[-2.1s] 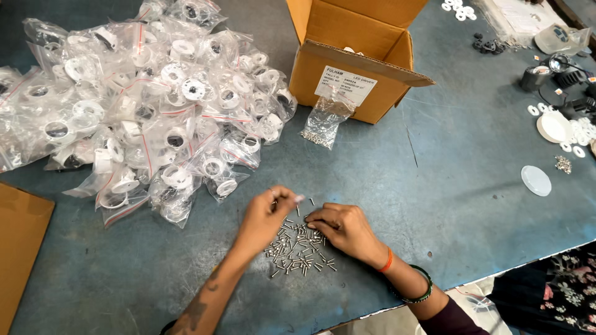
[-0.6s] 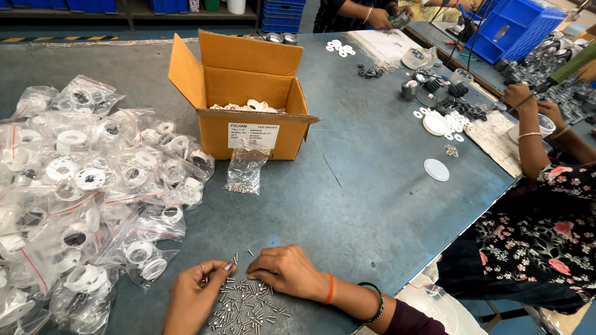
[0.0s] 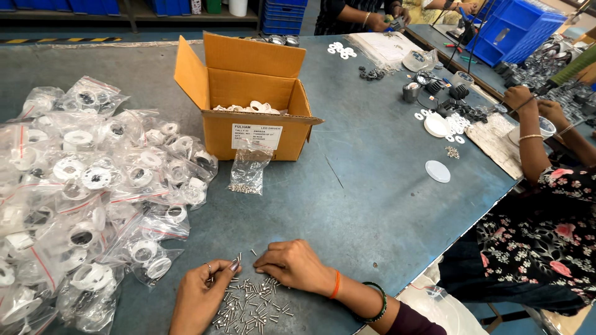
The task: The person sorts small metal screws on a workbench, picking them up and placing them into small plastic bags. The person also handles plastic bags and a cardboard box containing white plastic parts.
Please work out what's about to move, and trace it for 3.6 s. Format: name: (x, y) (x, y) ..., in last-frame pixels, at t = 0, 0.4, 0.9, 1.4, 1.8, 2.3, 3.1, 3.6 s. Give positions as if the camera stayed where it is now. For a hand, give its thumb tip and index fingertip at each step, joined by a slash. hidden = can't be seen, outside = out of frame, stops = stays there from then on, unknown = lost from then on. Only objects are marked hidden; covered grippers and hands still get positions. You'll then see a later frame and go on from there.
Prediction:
bunch of small metal screws: (211, 278) (214, 283) (231, 284) (241, 276) (207, 272) (232, 280) hidden hidden
bunch of small metal screws: (263, 268) (275, 258) (275, 262) (310, 257) (313, 261) (297, 268) (294, 270) (318, 248)
left hand: (232, 270)/(237, 270) (232, 273)/(231, 275) (244, 282)/(243, 279) (250, 274)/(246, 274) (201, 255)/(208, 255) (249, 272)/(248, 272) (266, 278)/(262, 279) (266, 279)/(264, 276)
right hand: (259, 272)/(258, 267) (266, 263)/(261, 258) (266, 270)/(260, 264) (295, 259)/(293, 253) (296, 261)/(293, 254) (280, 269)/(274, 261) (281, 269)/(277, 261) (313, 242)/(312, 245)

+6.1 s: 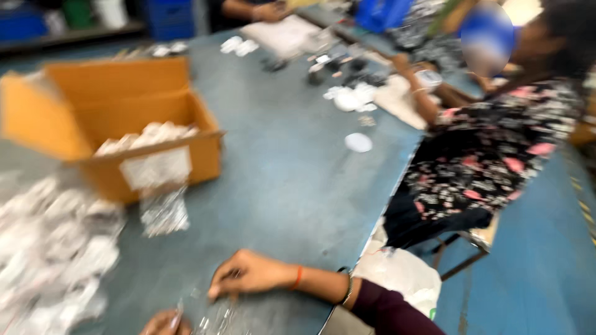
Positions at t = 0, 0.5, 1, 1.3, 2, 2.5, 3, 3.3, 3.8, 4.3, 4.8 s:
bunch of small metal screws: hidden outside (169, 334) outside (180, 332) (228, 324) (221, 320) (217, 318) hidden hidden hidden
bunch of small metal screws: (233, 274) (237, 284) (226, 305) (232, 299) (245, 272) (241, 285) (250, 258) (237, 265) (238, 279) (239, 270) (235, 275)
left hand: (178, 311)/(183, 309) (157, 322)/(176, 317) (181, 317)/(191, 310) (159, 319)/(167, 310) (193, 322)/(194, 317) (234, 318)/(232, 313) (228, 316)/(227, 313) (223, 314)/(221, 305) (217, 299)/(215, 293) unknown
right hand: (214, 294)/(213, 295) (224, 302)/(216, 299) (219, 324)/(207, 322) (224, 309)/(219, 309) (233, 291)/(226, 289) (234, 298)/(226, 295) (238, 251)/(238, 264) (222, 281)/(219, 289) (225, 306)/(222, 305) (224, 300)/(221, 297) (221, 295)/(217, 290)

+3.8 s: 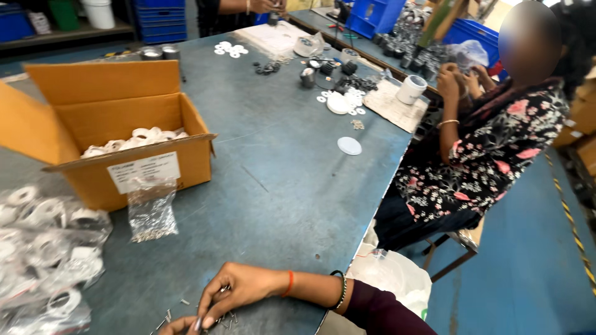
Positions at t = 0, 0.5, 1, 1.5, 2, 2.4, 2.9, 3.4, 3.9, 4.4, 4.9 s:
bunch of small metal screws: (223, 291) (223, 282) (219, 287) (235, 261) (222, 287) (222, 301) (220, 305) (215, 308) (196, 321) (212, 263) (206, 291)
right hand: (209, 321)/(207, 319) (208, 315)/(204, 312) (204, 310)/(200, 304) (221, 256)/(219, 262) (205, 309)/(200, 311) (210, 329)/(205, 326) (208, 324)/(205, 323) (198, 332)/(194, 330) outside (204, 259)/(206, 270) (193, 311)/(188, 301)

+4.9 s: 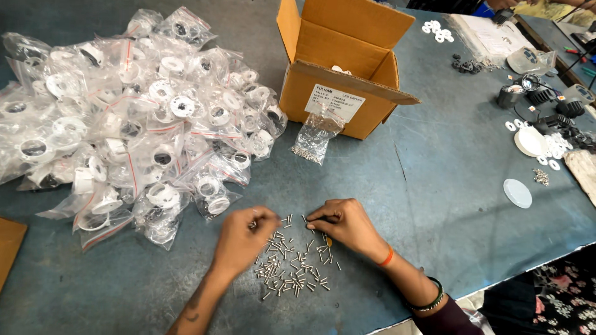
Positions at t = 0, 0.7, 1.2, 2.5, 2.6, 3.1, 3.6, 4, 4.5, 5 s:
bunch of small metal screws: (255, 225) (283, 242) (248, 223) (278, 244) (278, 244) (283, 244) (282, 246) (285, 249) (268, 241) (265, 236)
bunch of small metal screws: (327, 220) (337, 208) (327, 240) (317, 249) (317, 248) (319, 244) (318, 243) (316, 244) (346, 202) (334, 235)
left hand: (271, 219)/(277, 223) (291, 241)/(290, 239) (249, 212)/(256, 216) (288, 249)/(288, 243) (288, 249)/(288, 245) (289, 247)/(289, 244) (291, 247)/(290, 244) (296, 249)/(292, 243) (282, 232)/(283, 237) (290, 237)/(291, 237)
right hand: (311, 226)/(311, 217) (330, 200)/(328, 210) (314, 258)/(307, 252) (303, 262)/(300, 256) (303, 259)/(299, 254) (307, 258)/(301, 252) (306, 256)/(303, 248) (309, 251)/(308, 247) (342, 193)/(345, 204) (321, 251)/(314, 246)

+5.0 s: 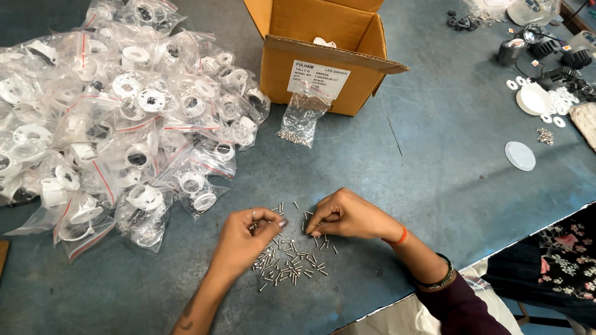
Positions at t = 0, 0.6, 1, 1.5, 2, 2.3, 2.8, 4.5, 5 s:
bunch of small metal screws: (256, 225) (281, 239) (281, 238) (276, 236) (257, 223) (250, 220) (248, 221) hidden hidden
bunch of small metal screws: (327, 219) (325, 222) (325, 224) (354, 182) (364, 168) (335, 206) (324, 235) hidden hidden
tiny silver screw: hidden hidden hidden (333, 184) (341, 174) (345, 172) (351, 169) stops
left hand: (282, 224)/(284, 224) (293, 242)/(293, 235) (291, 240)/(291, 235) (295, 232)/(286, 231) (260, 201)/(264, 211) (250, 198)/(253, 204) (248, 203)/(251, 207) unknown
right hand: (315, 236)/(308, 231) (318, 232)/(311, 231) (319, 233)/(311, 232) (341, 187)/(335, 183) (345, 174)/(342, 168) (324, 224)/(317, 219) (315, 253)/(308, 251) unknown

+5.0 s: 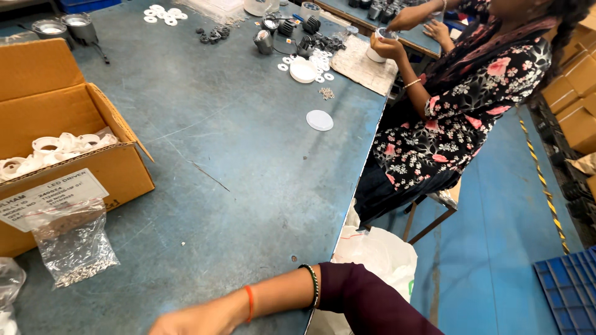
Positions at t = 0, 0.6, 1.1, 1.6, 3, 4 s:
bunch of small metal screws: hidden (175, 301) (143, 330) (142, 332) outside (157, 298)
right hand: outside (151, 308)/(162, 307) outside outside outside (137, 301)/(152, 311)

